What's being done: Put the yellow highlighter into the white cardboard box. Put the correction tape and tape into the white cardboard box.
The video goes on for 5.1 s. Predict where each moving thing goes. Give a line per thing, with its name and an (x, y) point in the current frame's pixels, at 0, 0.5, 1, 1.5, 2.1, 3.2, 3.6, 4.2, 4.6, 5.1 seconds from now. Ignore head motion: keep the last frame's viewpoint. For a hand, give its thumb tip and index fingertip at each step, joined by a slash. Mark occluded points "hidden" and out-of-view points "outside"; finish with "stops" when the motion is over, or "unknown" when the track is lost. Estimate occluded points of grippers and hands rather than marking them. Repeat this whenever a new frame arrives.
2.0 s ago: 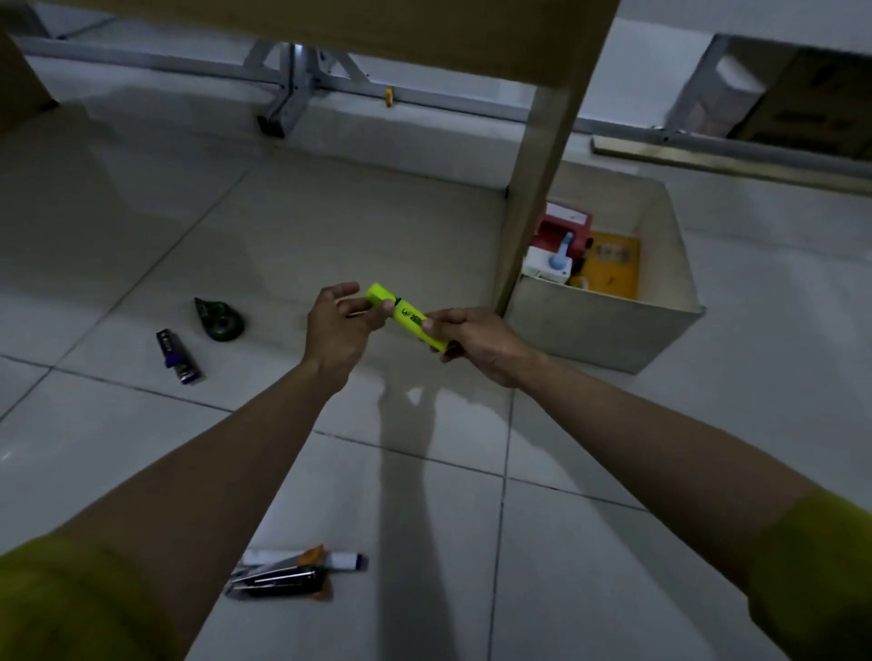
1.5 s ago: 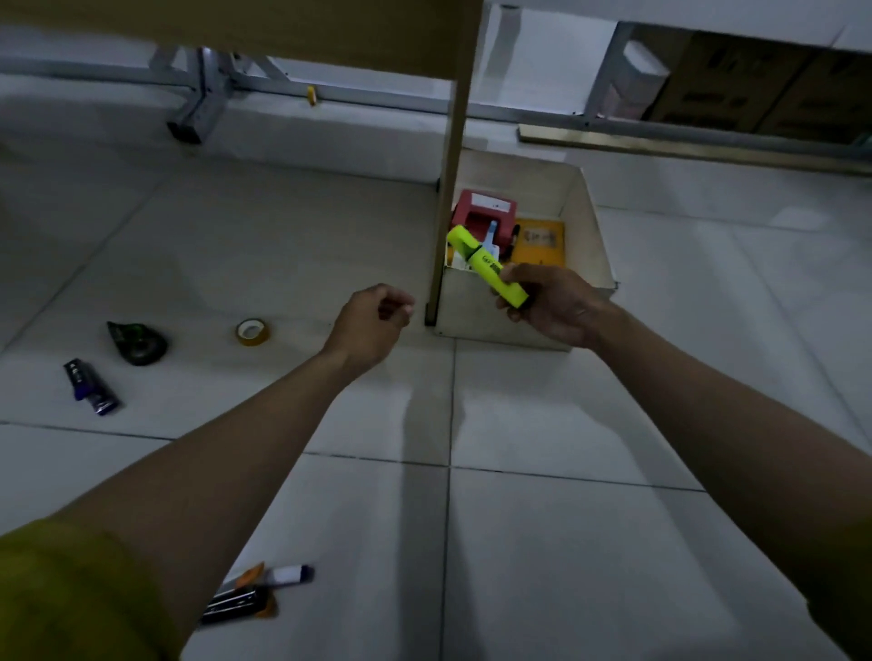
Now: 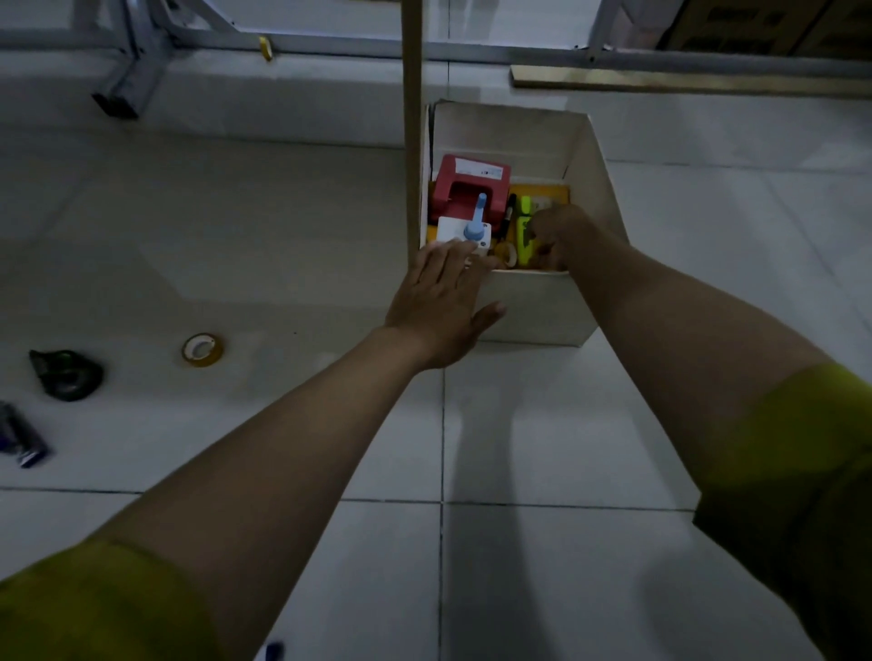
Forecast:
small blue and metal stapler: (19, 435) (19, 435) (19, 435) (19, 435) (16, 423) (26, 445) (52, 436) (145, 368) (283, 313) (439, 273)
small yellowish tape roll: (203, 349) (203, 349) (203, 349) (203, 349) (203, 349) hidden hidden (181, 334) (297, 302) (493, 232)
left hand: (502, 299)/(492, 253) (458, 319)/(456, 246) (282, 340)/(259, 275) (77, 434)/(29, 391) outside outside/(4, 438) (0, 424)/(36, 429) (113, 353)/(151, 353) (279, 303)/(298, 313) (442, 274)/(454, 271)
right hand: (532, 226)/(524, 219) (530, 198)/(525, 181) (323, 281)/(293, 226) (95, 432)/(68, 373) outside (182, 377)/(170, 334) (217, 366)/(204, 338) (190, 303)/(175, 306) (320, 266)/(313, 286) (510, 212)/(493, 230)

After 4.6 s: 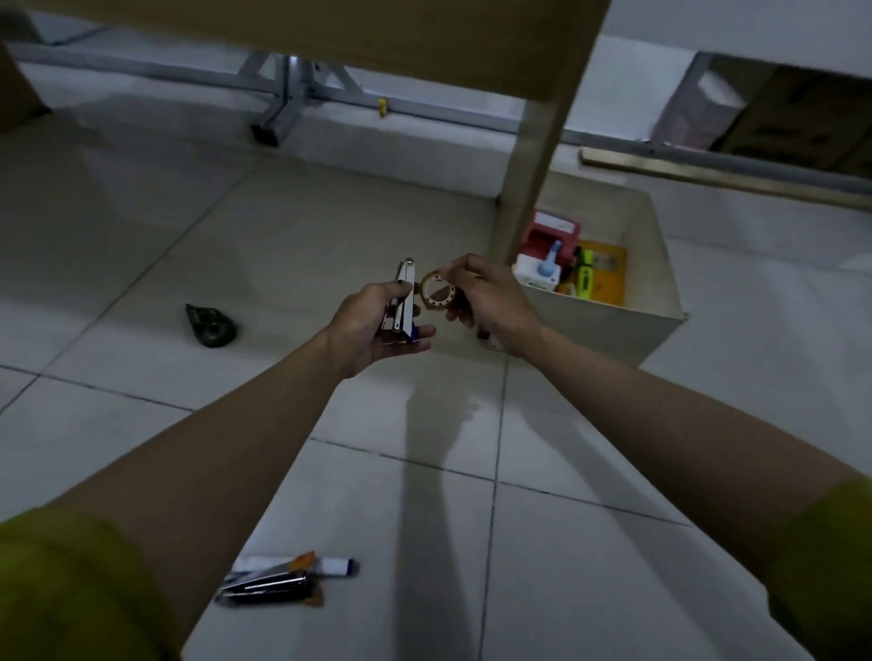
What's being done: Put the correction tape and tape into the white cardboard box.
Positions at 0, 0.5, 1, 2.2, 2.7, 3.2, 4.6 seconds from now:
small blue and metal stapler: (402, 303) (533, 292) (568, 248) (599, 236) (605, 258) (609, 275) (602, 280)
small yellowish tape roll: (437, 289) (579, 265) (605, 267) (593, 293) stops
left hand: (416, 290)/(424, 301) (540, 289)/(547, 289) (579, 249)/(576, 245) (590, 247)/(575, 224) (604, 289)/(594, 267) (602, 290)/(591, 270) (336, 422)/(345, 392)
right hand: (453, 268)/(445, 281) (595, 253)/(579, 265) (618, 270)/(622, 278) (620, 237)/(619, 237) unknown

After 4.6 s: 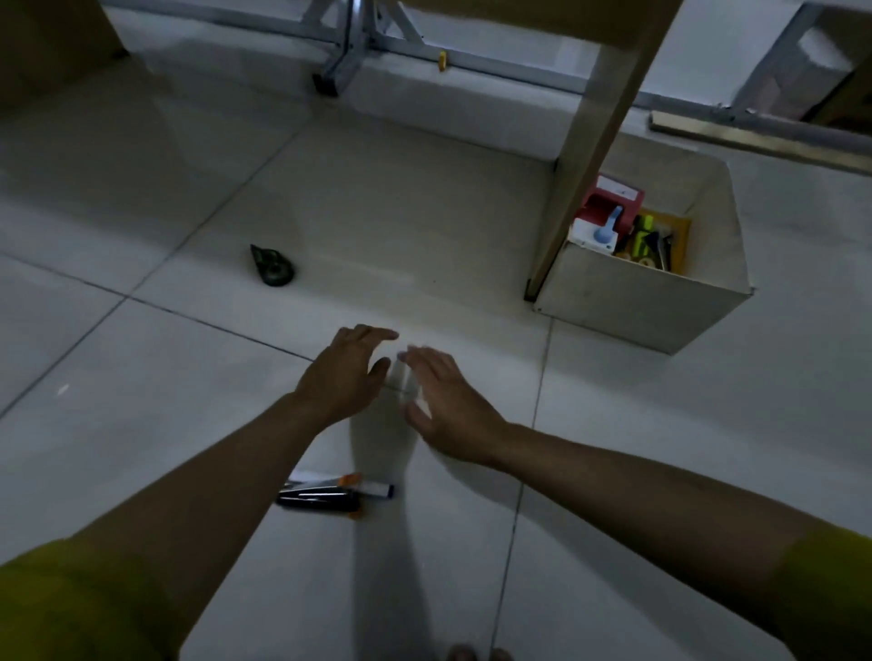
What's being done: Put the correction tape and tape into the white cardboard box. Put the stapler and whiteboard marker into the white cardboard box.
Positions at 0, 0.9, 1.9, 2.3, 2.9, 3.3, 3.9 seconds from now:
orange and metal stapler: (322, 496) (358, 399) (329, 316) (372, 300) (527, 304) (643, 244) (646, 195)
white whiteboard marker: (331, 481) hidden (368, 354) (415, 289) (610, 293) (727, 207) (705, 218)
left hand: (382, 362)/(392, 336) (347, 365)/(354, 360) (340, 301)/(357, 325) (387, 300)/(393, 307) (535, 314)/(537, 303) (646, 257)/(636, 251) (642, 211)/(635, 195)
right hand: (400, 404)/(398, 355) (351, 410)/(352, 389) (380, 362)/(381, 339) (421, 325)/(415, 314) (586, 330)/(596, 320) (686, 246)/(694, 238) (681, 237)/(688, 237)

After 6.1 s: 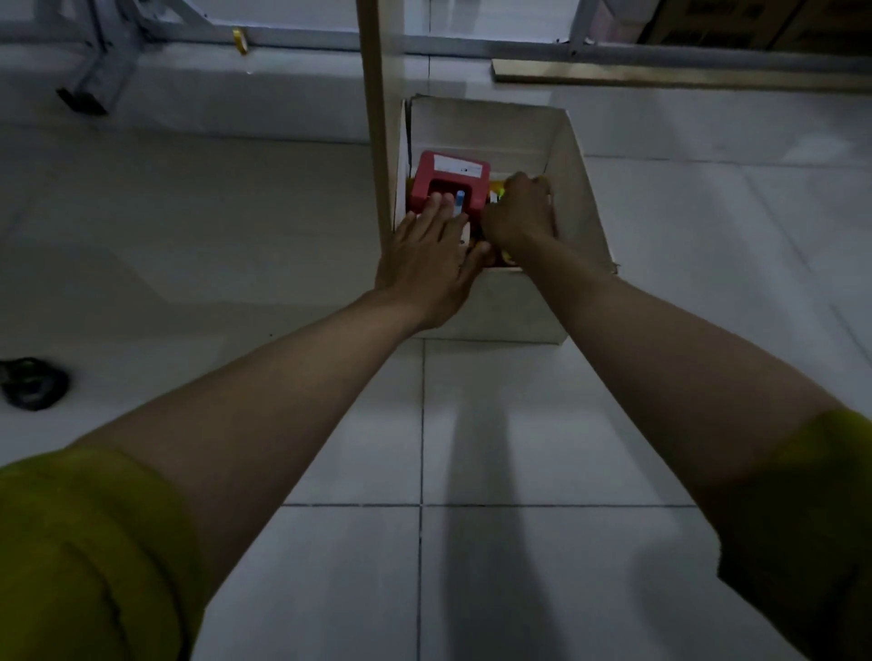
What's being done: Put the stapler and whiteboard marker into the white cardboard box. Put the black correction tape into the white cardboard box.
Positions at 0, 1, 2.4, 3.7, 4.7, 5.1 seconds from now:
black and green correction tape: (33, 383) (33, 383) (66, 376) (404, 302) (528, 210) (528, 204)
left hand: (482, 243)/(461, 203) (216, 347)/(208, 297) outside (346, 352)/(336, 289) (481, 283)/(479, 249) (465, 263)/(456, 253)
right hand: (487, 201)/(506, 193) (218, 358)/(183, 259) (49, 407)/(62, 366) (397, 346)/(422, 278) (511, 224)/(524, 230) (526, 212)/(544, 195)

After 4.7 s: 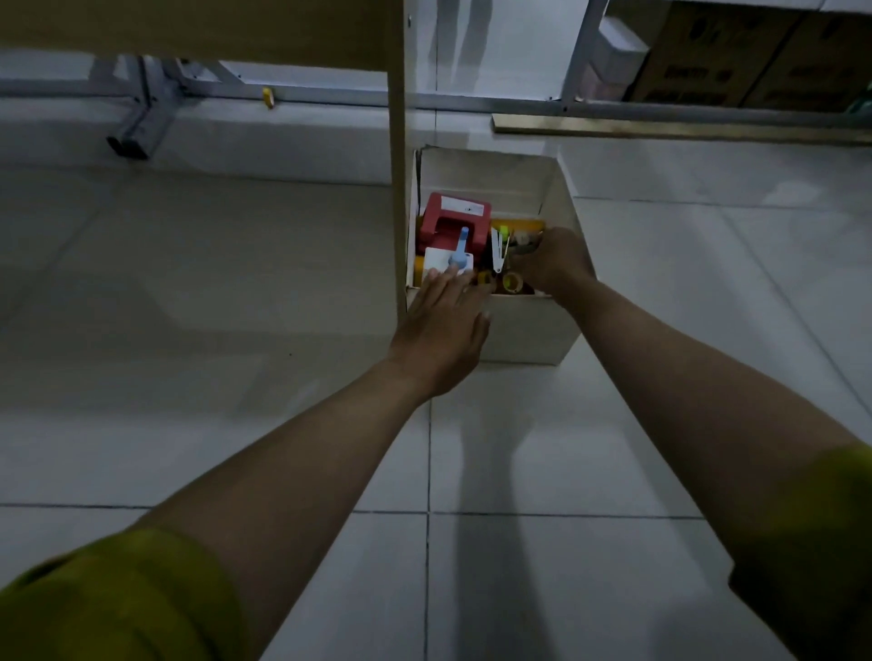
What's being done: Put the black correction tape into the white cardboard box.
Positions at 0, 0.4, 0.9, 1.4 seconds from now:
left hand: (485, 305)/(482, 276) (471, 288)/(462, 280) (469, 291)/(458, 280) (465, 306)/(452, 268)
right hand: (511, 255)/(522, 261) (524, 246)/(540, 231) (504, 262)/(522, 251) (509, 258)/(514, 234)

